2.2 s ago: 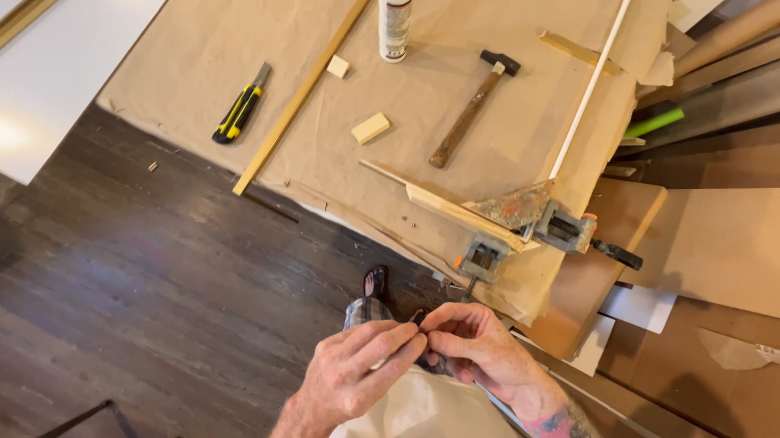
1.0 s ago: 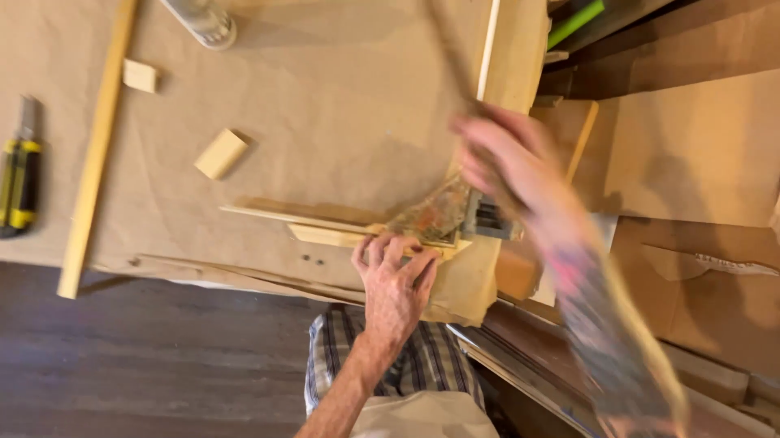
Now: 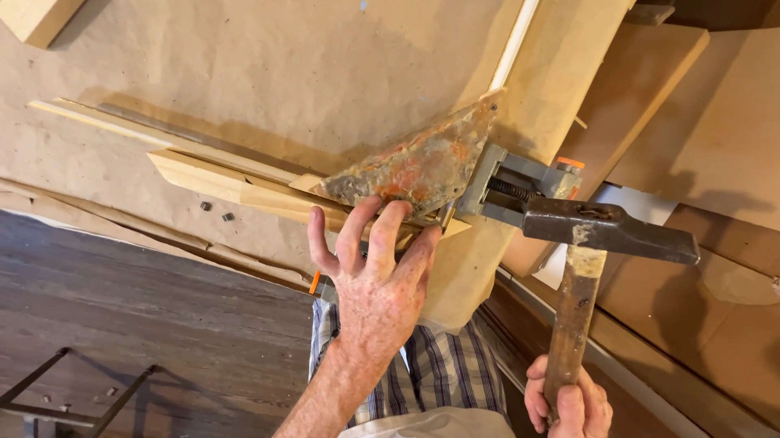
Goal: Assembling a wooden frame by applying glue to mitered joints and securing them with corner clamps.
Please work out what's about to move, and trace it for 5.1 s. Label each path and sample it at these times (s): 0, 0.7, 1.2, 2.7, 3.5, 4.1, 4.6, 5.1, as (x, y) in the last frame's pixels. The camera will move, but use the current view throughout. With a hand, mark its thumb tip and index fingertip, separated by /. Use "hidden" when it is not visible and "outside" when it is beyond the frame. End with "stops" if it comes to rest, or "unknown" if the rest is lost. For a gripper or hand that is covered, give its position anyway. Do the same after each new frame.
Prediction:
wooden-handled hammer: (580, 286) (555, 292) (545, 299) (507, 309) (502, 308) (505, 313) (520, 317) (517, 316)
right hand: (569, 379)/(526, 378) (559, 388)/(527, 379) (554, 391)/(526, 382) (534, 398)/(538, 365) (537, 398)/(543, 364) (540, 406)/(542, 368) (551, 406)/(548, 375) (547, 400)/(544, 371)

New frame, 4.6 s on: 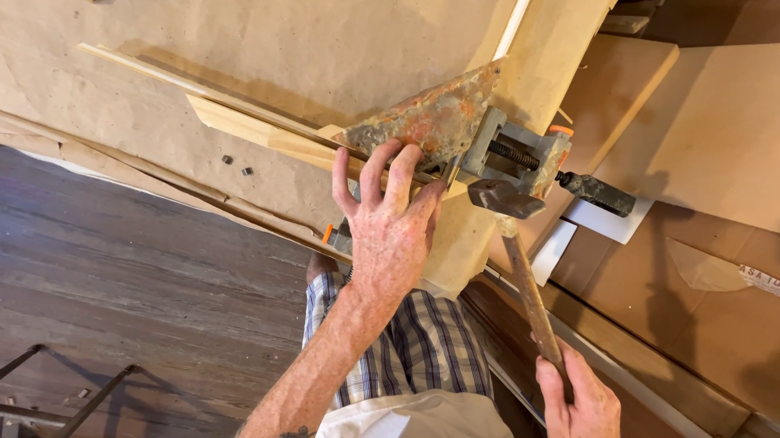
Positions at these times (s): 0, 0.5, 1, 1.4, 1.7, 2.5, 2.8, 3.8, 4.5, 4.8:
wooden-handled hammer: (519, 265) (517, 264) (524, 259) (569, 282) (597, 298) (514, 286) (497, 250) (479, 249) (482, 252) (517, 264)
left hand: (432, 184)/(437, 190) (434, 180)/(433, 198) (433, 182)/(436, 191) (443, 224)/(438, 119) (434, 210)/(441, 110) (431, 202)/(440, 103) (429, 205)/(440, 104) (424, 205)/(439, 104) (428, 204)/(438, 105) (431, 207)/(440, 104)
right hand: (544, 363)/(541, 336) (541, 358)/(537, 332) (546, 357)/(542, 331) (576, 386)/(557, 360) (572, 406)/(566, 385) (507, 396)/(502, 369) (506, 355)/(498, 338) (497, 343)/(493, 337) (497, 339)/(500, 340) (517, 347)/(512, 329)

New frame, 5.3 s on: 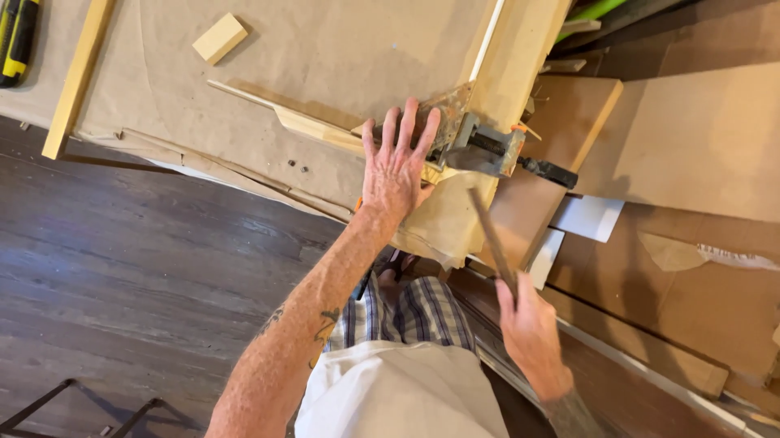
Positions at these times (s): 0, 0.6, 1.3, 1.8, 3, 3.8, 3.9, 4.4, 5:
wooden-handled hammer: (485, 221) (475, 219) (556, 208) outside outside stops
gray screw clamp with black handle: (508, 152) (508, 152) (508, 152) (508, 152) (495, 156) (493, 158) (492, 159) (501, 159) (505, 160)
gray screw clamp with black handle: (361, 285) (361, 285) (361, 285) (361, 285) (382, 213) (384, 211) (385, 211) (390, 217) (386, 218)
left hand: (433, 187)/(435, 112) (434, 187)/(435, 111) (439, 197)/(444, 155) (457, 216)/(441, 209) (386, 255)/(365, 273) (383, 262)/(372, 285) (384, 263)/(373, 284) (387, 271)/(370, 258) (351, 280)/(382, 301)
right hand: (500, 286)/(498, 287) (502, 283)/(501, 286) (579, 282)/(558, 274) outside (522, 177)/(548, 186) (528, 182)/(543, 184) (526, 182)/(539, 182) (541, 182)/(543, 167) (571, 186)/(557, 175)

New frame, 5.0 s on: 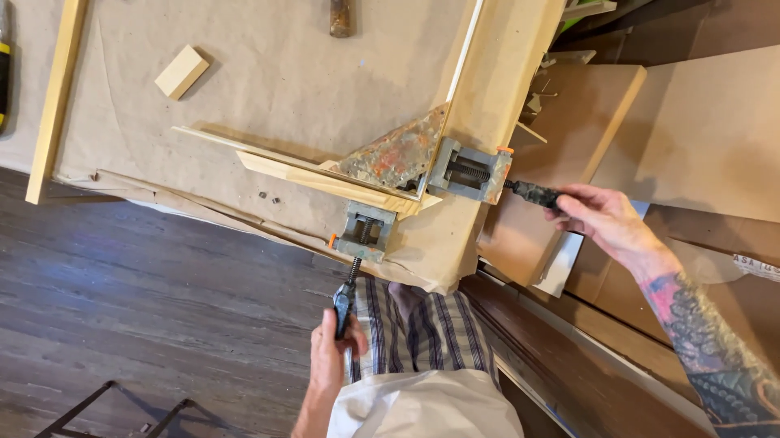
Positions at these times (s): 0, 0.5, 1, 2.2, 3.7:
paint-stained triangular metal plate: (402, 155) (402, 155) (402, 155) (399, 137) (333, 104)
long thin wooden frame strip: (464, 52) (464, 52) (464, 52) (464, 52) outside
short thin wooden frame strip: (295, 163) (295, 163) (295, 163) (295, 163) (283, 145)
left hand: (326, 313)/(361, 333) (360, 320)/(329, 306) (334, 314)/(367, 324) (409, 165)/(384, 100) (351, 176)/(354, 138)
right hand: (562, 206)/(549, 192) (580, 169)/(535, 225) (555, 210)/(564, 190) (569, 208)/(572, 191) (501, 2)/outside

